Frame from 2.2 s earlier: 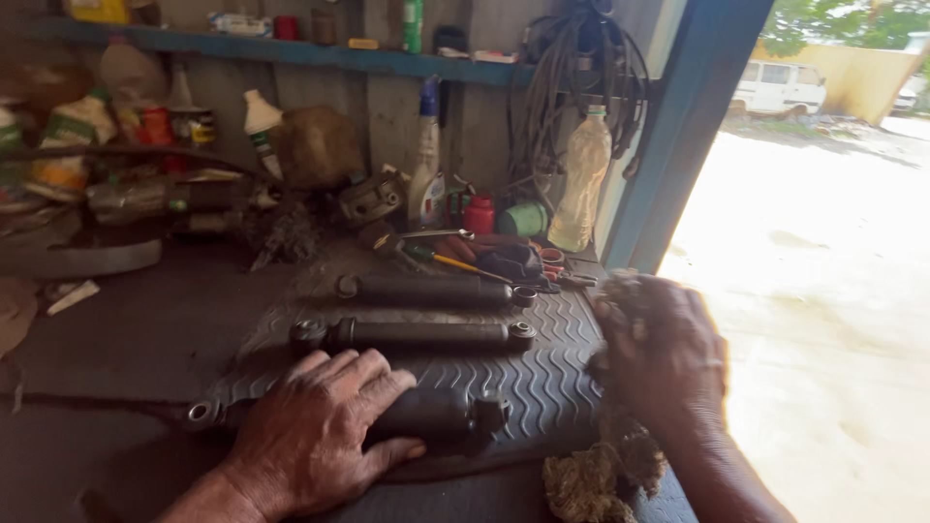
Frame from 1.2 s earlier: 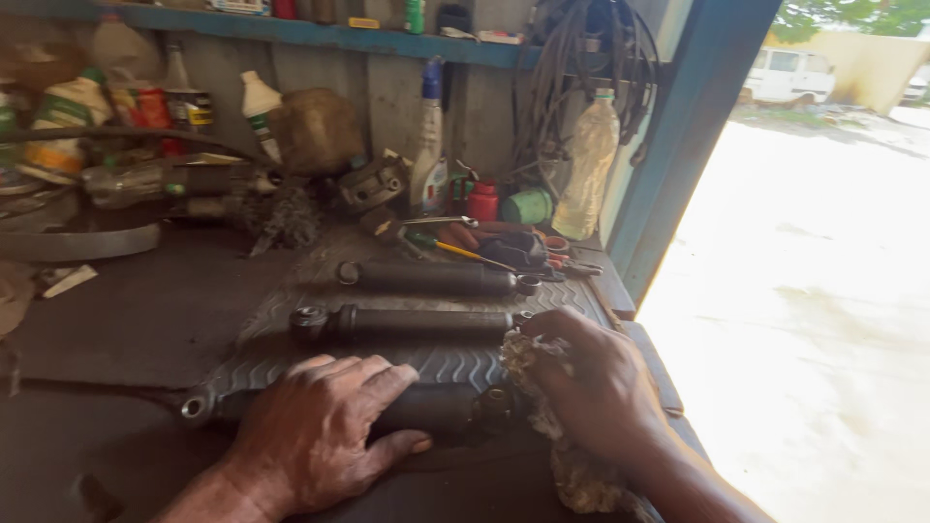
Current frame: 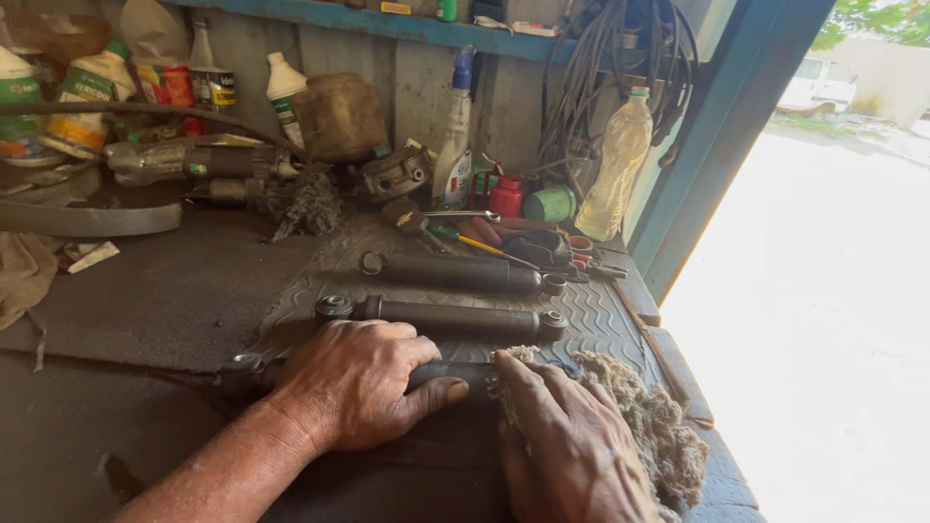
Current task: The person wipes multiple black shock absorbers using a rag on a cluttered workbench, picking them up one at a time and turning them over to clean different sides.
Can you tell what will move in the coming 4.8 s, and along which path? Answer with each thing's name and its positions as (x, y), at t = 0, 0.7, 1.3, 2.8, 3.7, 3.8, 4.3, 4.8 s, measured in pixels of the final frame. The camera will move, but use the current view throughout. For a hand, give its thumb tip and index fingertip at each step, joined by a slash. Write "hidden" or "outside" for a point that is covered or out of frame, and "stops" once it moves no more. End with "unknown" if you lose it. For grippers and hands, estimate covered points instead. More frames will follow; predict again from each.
black shock absorber: (407, 379) (405, 378) (400, 366) (386, 367) (400, 372) (402, 372) (414, 365) (412, 367)
large wad of cotton waste rag: (639, 418) (641, 419) (647, 362) (614, 332) stops
small tuft of cotton rag: hidden hidden hidden hidden (485, 354) (506, 364) (621, 419) (619, 415)
left hand: (464, 390)/(431, 361) (466, 384)/(429, 353) (470, 396)/(426, 352) (460, 401)/(427, 351) (453, 400)/(443, 338) stops
right hand: (513, 425)/(505, 352) (521, 454)/(499, 402) (686, 338)/(699, 303) (498, 336)/(511, 331) (476, 371)/(491, 327) (483, 364)/(488, 338) (493, 362)/(490, 350) (493, 373)/(485, 343)

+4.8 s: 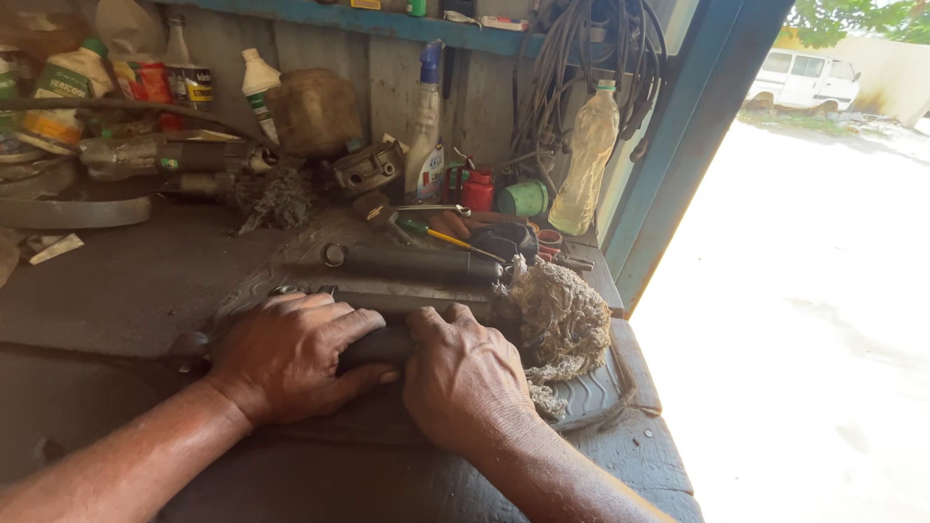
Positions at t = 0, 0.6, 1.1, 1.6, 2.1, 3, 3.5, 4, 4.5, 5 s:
black shock absorber: (346, 350) (336, 346) (337, 343) (337, 345) (344, 343) (324, 384) (277, 358) (281, 349) (283, 340) (275, 347)
small tuft of cotton rag: (545, 398) (534, 403) (532, 396) (537, 402) (539, 405) (445, 381) (404, 371) (404, 345) (399, 340) (394, 334)
left hand: (388, 377)/(375, 320) (383, 374)/(366, 325) (384, 369)/(363, 327) (383, 372)/(366, 323) (383, 373)/(366, 322) (380, 405)/(354, 367) (339, 380)/(337, 336) (362, 362)/(318, 350) (357, 358)/(335, 326) (359, 360)/(337, 331)
right hand: (421, 355)/(420, 327) (418, 353)/(413, 321) (414, 350)/(413, 323) (415, 355)/(413, 322) (420, 363)/(411, 322) (438, 427)/(438, 362) (419, 398)/(411, 328) (413, 389)/(394, 327) (355, 425)/(392, 299) (405, 384)/(383, 315)

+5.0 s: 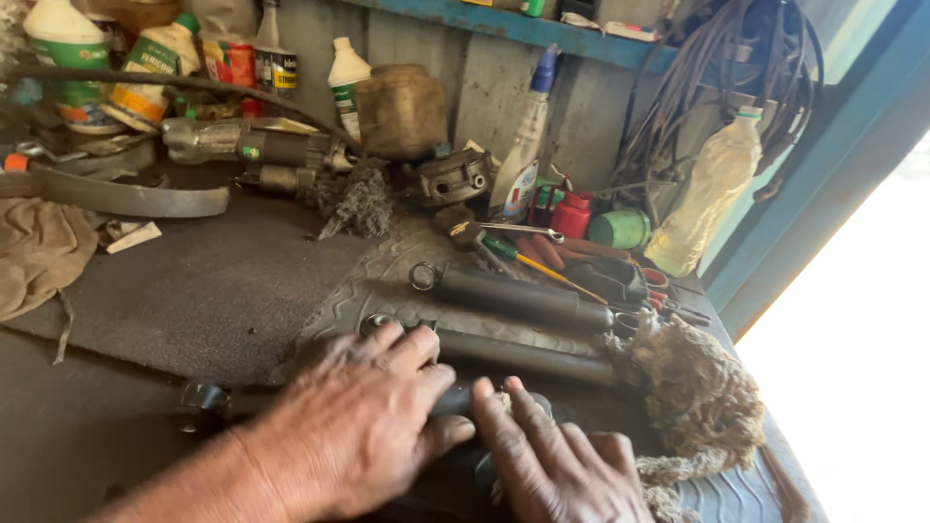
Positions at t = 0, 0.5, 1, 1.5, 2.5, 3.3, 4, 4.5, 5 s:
black shock absorber: (366, 407) (352, 414) (348, 403) (347, 398) (373, 411) (364, 422) (358, 429) (363, 435) (369, 428)
small tuft of cotton rag: (503, 404) (496, 421) (491, 411) (486, 402) (561, 416) (523, 422) (531, 421) (518, 419) (530, 423)
left hand: (465, 436)/(434, 390) (455, 426)/(422, 398) (440, 437)/(427, 375) (437, 414)/(417, 386) (439, 465)/(427, 384) (434, 477)/(426, 406) (454, 462)/(423, 413) (465, 451)/(427, 414) (462, 444)/(422, 414)
right hand: (510, 466)/(495, 381) (500, 469)/(483, 397) (501, 475)/(491, 376) (498, 477)/(474, 405) (564, 438)/(562, 370) (529, 432)/(520, 406) (534, 396)/(545, 387) (524, 443)/(526, 397) (546, 406)/(544, 381)

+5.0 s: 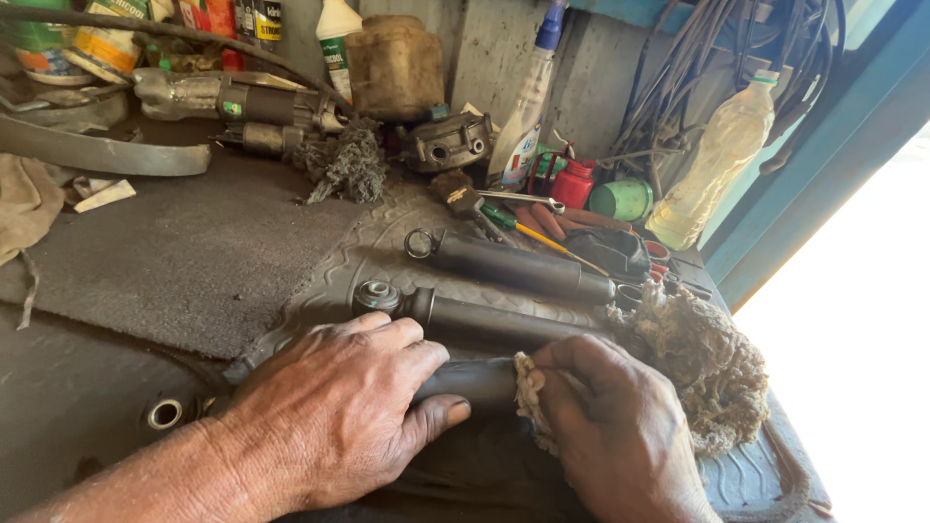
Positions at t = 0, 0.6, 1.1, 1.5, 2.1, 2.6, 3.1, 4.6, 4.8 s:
black shock absorber: (363, 398) (363, 397) (360, 398) (360, 390) (360, 381) (368, 376) (360, 381) (362, 370) (367, 371)
small tuft of cotton rag: (532, 395) (525, 381) (530, 386) (518, 354) (515, 396) (636, 363) (576, 356) (514, 369) (517, 370)
left hand: (462, 416)/(419, 384) (460, 414)/(422, 376) (458, 433)/(434, 362) (457, 410)/(430, 361) (452, 382)/(415, 364) (442, 420)/(423, 348) (436, 400)/(415, 368) (428, 391)/(420, 348) (429, 388)/(420, 348)
right hand: (549, 378)/(547, 353) (527, 399)/(525, 362) (528, 372)/(541, 361) (522, 404)/(514, 350) (523, 435)/(505, 412) (634, 355)/(622, 337) (578, 359)/(574, 361) (521, 387)/(519, 350) (511, 426)/(505, 381)

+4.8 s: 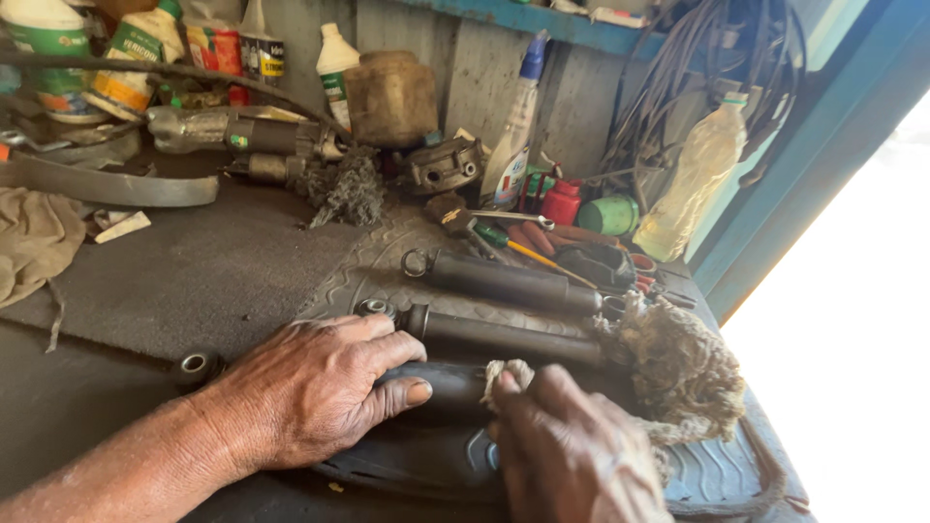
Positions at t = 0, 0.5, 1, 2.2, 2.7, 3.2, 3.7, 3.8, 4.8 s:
small tuft of cotton rag: (506, 378) (510, 357) (519, 384) (515, 382) (582, 363) (545, 363) (524, 365) (523, 360) (544, 354)
left hand: (423, 394)/(415, 359) (419, 389)/(411, 357) (421, 403)/(413, 352) (414, 433)/(406, 359) (415, 403)/(383, 370) (413, 401)/(387, 347) (408, 426)/(382, 366) (407, 426)/(386, 362) (409, 431)/(392, 355)
right hand: (502, 430)/(495, 389) (519, 402)/(514, 362) (547, 397)/(549, 388) (519, 371)/(531, 372) (581, 348)/(578, 348) (545, 368)/(574, 390) (510, 375)/(535, 366) (524, 368)/(547, 376) (528, 362)/(523, 359)

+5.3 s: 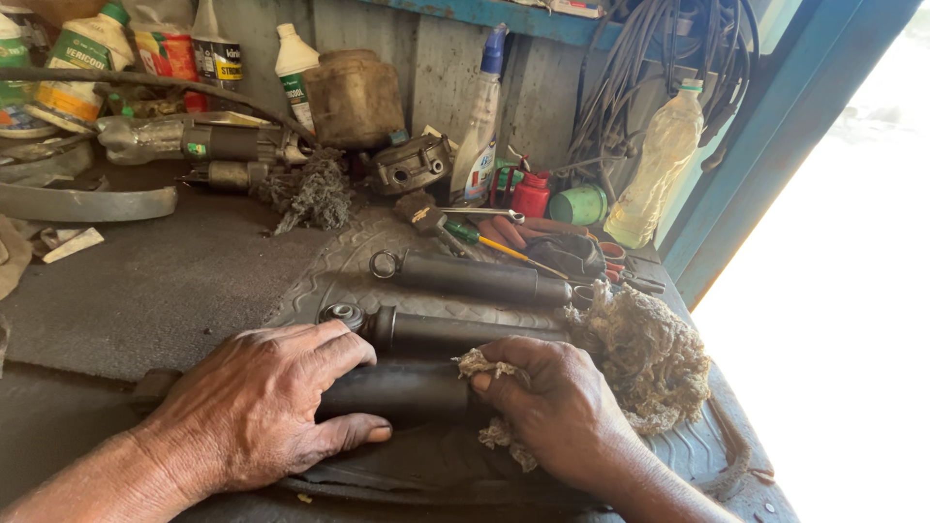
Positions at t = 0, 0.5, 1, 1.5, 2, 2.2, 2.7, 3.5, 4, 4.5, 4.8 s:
black shock absorber: (331, 392) (330, 393) (343, 404) (351, 387) (360, 395) (365, 394) (361, 398) stops
small tuft of cotton rag: (488, 372) (503, 356) (536, 339) (531, 347) (533, 352) (534, 353) (519, 361) (531, 357) (490, 382) (511, 373) (509, 394)
left hand: (382, 433)/(363, 359) (382, 438)/(362, 362) (397, 424)/(375, 377) (402, 428)/(389, 347) (412, 420)/(392, 369) (414, 418)/(396, 370) (409, 399)/(384, 376) (412, 426)/(391, 376) (411, 420)/(386, 383) stops
right hand: (474, 379)/(480, 363) (499, 362)/(498, 340) (525, 331)/(529, 342) (514, 346)/(539, 344) (513, 347)/(531, 350) (512, 347)/(532, 355) (512, 374)/(526, 358) (513, 364)/(530, 375) (508, 382)/(481, 350) (526, 379)/(508, 358) (513, 387)/(493, 364)

